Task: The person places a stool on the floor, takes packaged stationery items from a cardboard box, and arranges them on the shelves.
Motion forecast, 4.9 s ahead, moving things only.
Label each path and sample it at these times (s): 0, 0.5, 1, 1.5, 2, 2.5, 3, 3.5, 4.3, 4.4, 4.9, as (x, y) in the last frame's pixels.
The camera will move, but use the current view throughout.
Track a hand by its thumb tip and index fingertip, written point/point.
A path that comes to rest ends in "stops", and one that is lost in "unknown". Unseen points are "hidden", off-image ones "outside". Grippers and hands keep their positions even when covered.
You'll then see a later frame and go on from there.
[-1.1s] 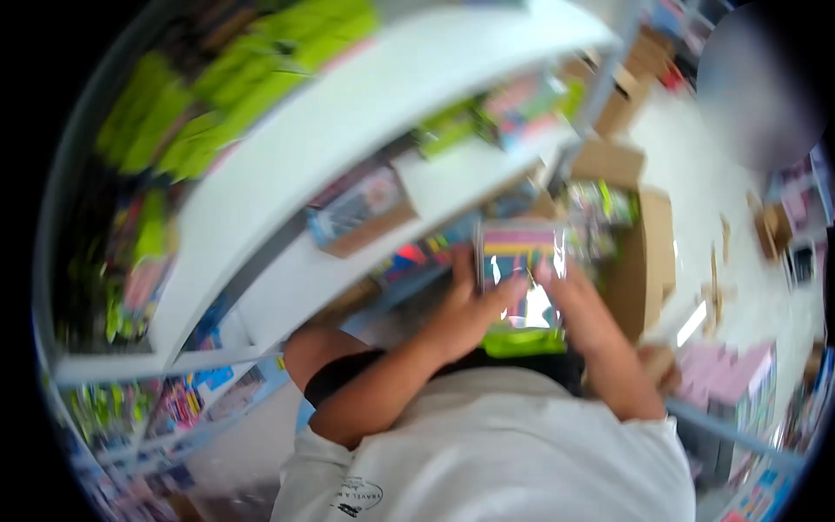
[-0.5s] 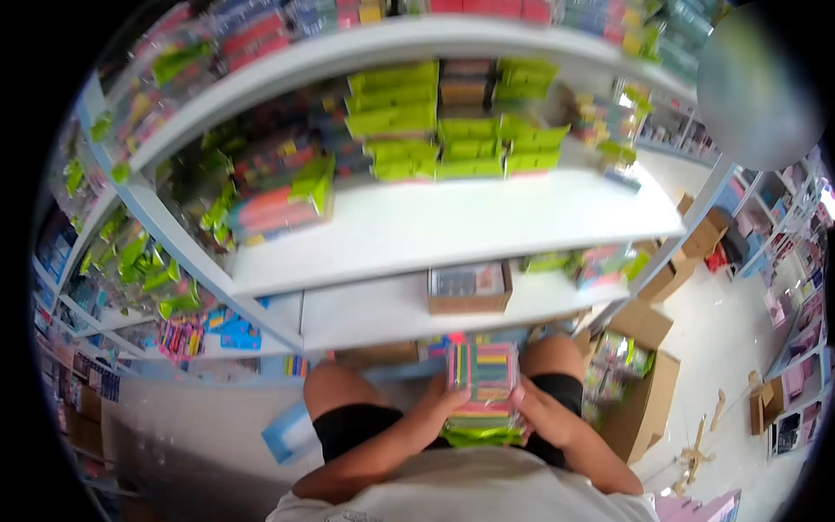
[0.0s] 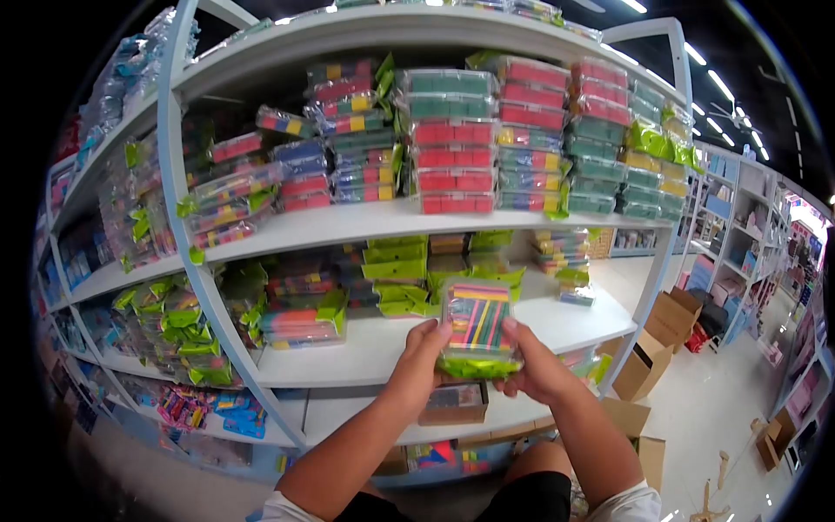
stack of stationery packs with green tabs: (478, 329) (470, 266) (464, 259) (459, 257) (449, 249) stops
stack of stationery packs with green tabs: hidden hidden hidden hidden hidden (572, 492) (572, 492) (561, 495) (613, 459) (624, 444) (550, 456)
left hand: (440, 324)/(442, 321) (438, 244)/(448, 246) (458, 284)/(432, 256) (470, 305)/(436, 271) (456, 328)/(446, 284) (478, 269)/(489, 242) (494, 274)/(491, 237) (539, 486)/(560, 463) (577, 477)/(582, 460) (586, 464)/(580, 447) (527, 478)/(521, 464)
right hand: (508, 317)/(486, 339) (495, 242)/(476, 251) (469, 258)/(484, 243) (465, 265)/(481, 248) (504, 304)/(519, 275) (606, 492)/(609, 489) (579, 519)/outside (559, 499)/(551, 507) (610, 479)/(598, 479) (617, 466)/(603, 467) (558, 465)/(539, 465)

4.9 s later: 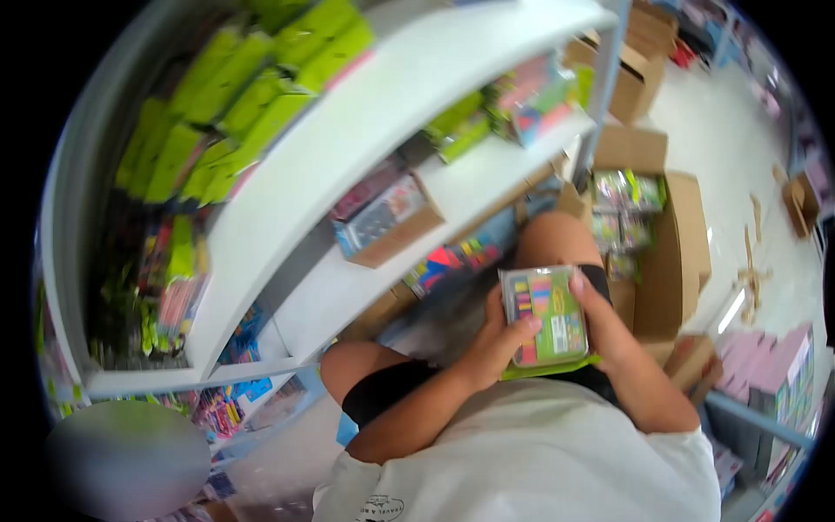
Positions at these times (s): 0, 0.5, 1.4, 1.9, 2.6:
stack of stationery packs with green tabs: (545, 321) (410, 365) (226, 188) outside outside
left hand: (532, 316)/(519, 280) (454, 316)/(431, 266) (269, 161)/(319, 125) outside (305, 4)/outside
right hand: (574, 276)/(546, 273) (504, 311)/(491, 250) (436, 230)/(350, 115) outside outside

